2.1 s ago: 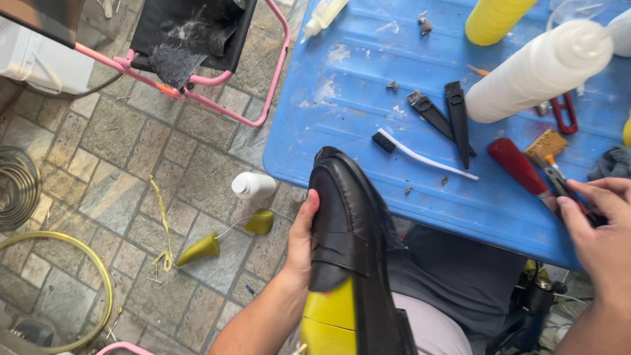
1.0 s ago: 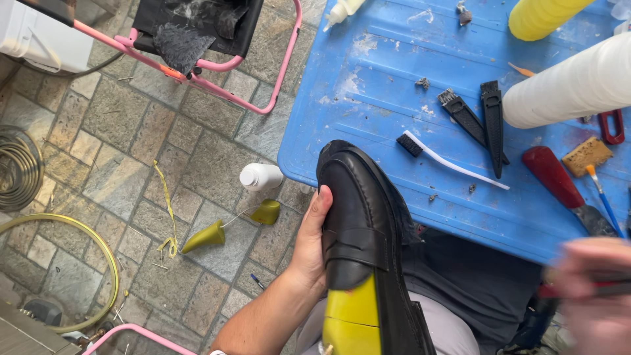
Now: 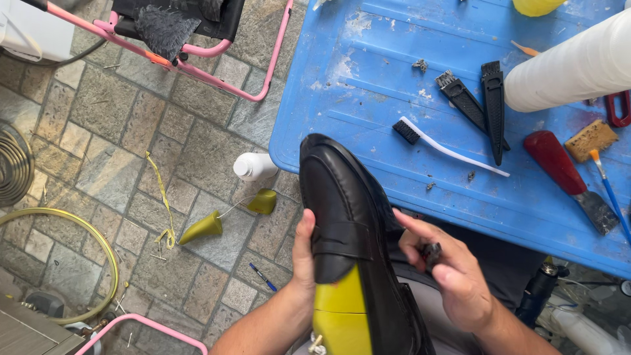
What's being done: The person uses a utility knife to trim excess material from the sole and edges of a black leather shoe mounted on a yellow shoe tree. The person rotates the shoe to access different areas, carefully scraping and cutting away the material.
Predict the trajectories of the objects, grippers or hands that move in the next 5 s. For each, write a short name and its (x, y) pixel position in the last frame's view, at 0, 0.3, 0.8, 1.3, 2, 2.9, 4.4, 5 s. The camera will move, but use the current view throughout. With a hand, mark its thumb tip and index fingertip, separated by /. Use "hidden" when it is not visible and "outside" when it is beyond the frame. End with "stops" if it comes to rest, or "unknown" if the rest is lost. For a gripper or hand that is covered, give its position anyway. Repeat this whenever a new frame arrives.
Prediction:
black leather loafer on yellow shoe tree: (355, 258) (351, 242) (356, 246) (358, 250) (346, 235) (350, 214) (350, 232) (357, 238)
black and red utility knife: (431, 253) (431, 240) (417, 233) (421, 237) (470, 185) (437, 183) (407, 213) (417, 221)
left hand: (304, 211)/(357, 212) (304, 179)/(357, 178) (311, 181)/(360, 174) (314, 184)/(364, 178) (295, 170)/(340, 163) (304, 147)/(352, 149) (315, 171)/(359, 165) (322, 179)/(368, 171)
right hand: (428, 269)/(404, 215) (420, 246)/(414, 210) (416, 238)/(415, 202) (421, 239)/(419, 206) (483, 206)/(457, 183) (457, 206)/(439, 182) (412, 223)/(411, 195) (422, 231)/(420, 198)

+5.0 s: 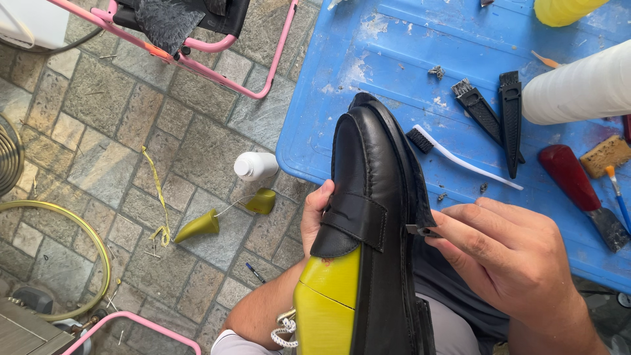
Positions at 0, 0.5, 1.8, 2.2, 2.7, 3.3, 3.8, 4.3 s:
black leather loafer on yellow shoe tree: (362, 245) (367, 248) (373, 256) (376, 259) (376, 262) (375, 265) (376, 267) (378, 270)
black and red utility knife: (427, 231) (431, 236) (438, 237) (441, 240) (443, 242) (444, 242) (447, 241) (450, 241)
left hand: (327, 182)/(375, 175) (327, 188)/(377, 179) (329, 195)/(384, 186) (331, 198)/(389, 191) (329, 203)/(389, 195) (329, 206)/(392, 198) (333, 209)/(395, 202) (336, 212)/(396, 199)
right hand: (432, 240)/(431, 208) (433, 244)/(435, 212) (441, 246)/(443, 216) (446, 249)/(446, 217) (448, 251)/(448, 219) (450, 250)/(448, 220) (456, 240)/(450, 220) (452, 242)/(450, 217)

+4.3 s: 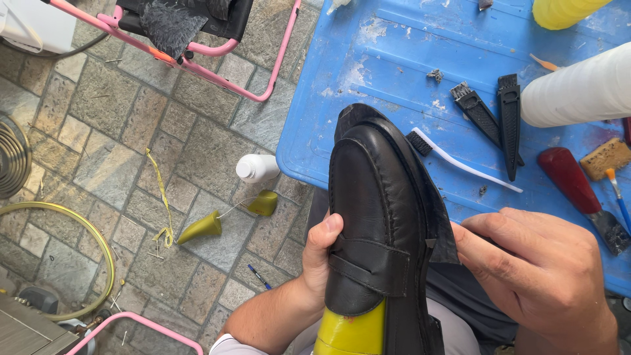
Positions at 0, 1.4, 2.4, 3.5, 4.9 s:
black leather loafer on yellow shoe tree: (376, 274) (379, 280) (383, 283) (390, 285) (391, 288)
black and red utility knife: (448, 246) (456, 248) (462, 248) (474, 245) (479, 242)
left hand: (334, 216)/(394, 203) (343, 232)/(387, 182) (350, 235)/(387, 175) (361, 242)/(391, 174) (365, 248)/(395, 174)
right hand: (451, 246)/(447, 221) (462, 251)/(456, 226) (466, 250)/(459, 221) (469, 245)/(468, 213) (469, 244)/(471, 213)

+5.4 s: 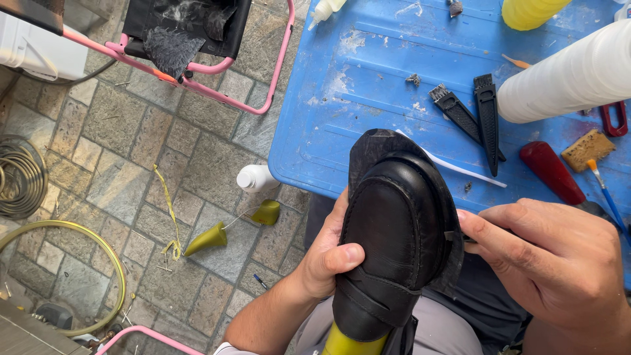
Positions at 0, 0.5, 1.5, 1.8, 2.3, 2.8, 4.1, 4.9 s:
black leather loafer on yellow shoe tree: (381, 288) (384, 289) (390, 294) (392, 297) (381, 285) (387, 277) (419, 279) (379, 215)
black and red utility knife: (468, 238) (472, 235) (481, 223) (550, 205) (497, 249) (486, 256) (519, 201) (496, 183)
left hand: (355, 251)/(387, 174) (357, 251)/(400, 177) (367, 260)/(406, 184) (374, 267)/(398, 194) (351, 240)/(405, 201) (353, 237)/(383, 180) (408, 262)/(419, 207) (329, 242)/(360, 193)
right hand: (466, 235)/(460, 205) (470, 228)/(464, 204) (492, 218)/(478, 187) (535, 198)/(548, 169) (467, 260)/(465, 217) (441, 263)/(446, 231) (501, 248)/(467, 164) (437, 202)/(456, 150)

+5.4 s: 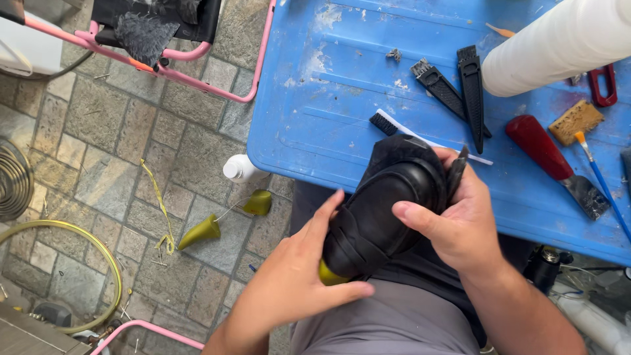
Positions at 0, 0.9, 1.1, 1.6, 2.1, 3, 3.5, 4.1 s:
black leather loafer on yellow shoe tree: (373, 225) (379, 221) (381, 221) (381, 220) (383, 220) (383, 221) (384, 222) (355, 198)
black and red utility knife: (456, 175) (453, 206) (451, 202) (449, 198) (445, 194) (442, 190) (441, 188) (466, 207)
left hand: (370, 293)/(336, 191) (402, 256)/(355, 172) (403, 256)/(356, 172) (402, 256)/(354, 171) (401, 257)/(353, 171) (401, 257)/(353, 172) (401, 259)/(354, 174) (363, 251)/(367, 141)
right hand: (396, 209)/(412, 161) (441, 220)/(445, 191) (436, 215)/(444, 183) (438, 207)/(443, 177) (434, 204)/(437, 173) (433, 199)/(437, 169) (435, 199)/(434, 168) (444, 210)/(457, 185)

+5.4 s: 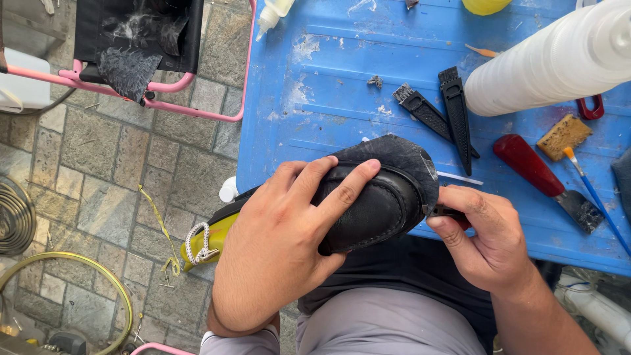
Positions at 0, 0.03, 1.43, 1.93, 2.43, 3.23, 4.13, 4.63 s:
black leather loafer on yellow shoe tree: (330, 209) (330, 209) (328, 212) (328, 211) (328, 211) (300, 183) (304, 180) (305, 179)
black and red utility knife: (451, 213) (450, 213) (453, 209) (452, 208) (450, 206) (436, 238) (437, 232) (438, 228)
left hand: (342, 248)/(377, 158) (341, 248)/(377, 159) (340, 253)/(378, 169) (341, 253)/(376, 169) (344, 249)/(379, 165) (323, 235)/(386, 183) (382, 228)/(381, 181) (384, 227)/(383, 181)
right hand: (429, 217)/(429, 194) (429, 217)/(429, 194) (434, 220)/(429, 190) (434, 219)/(427, 188) (432, 218)/(427, 191) (407, 238)/(411, 216) (413, 234)/(412, 212) (416, 229)/(413, 207)

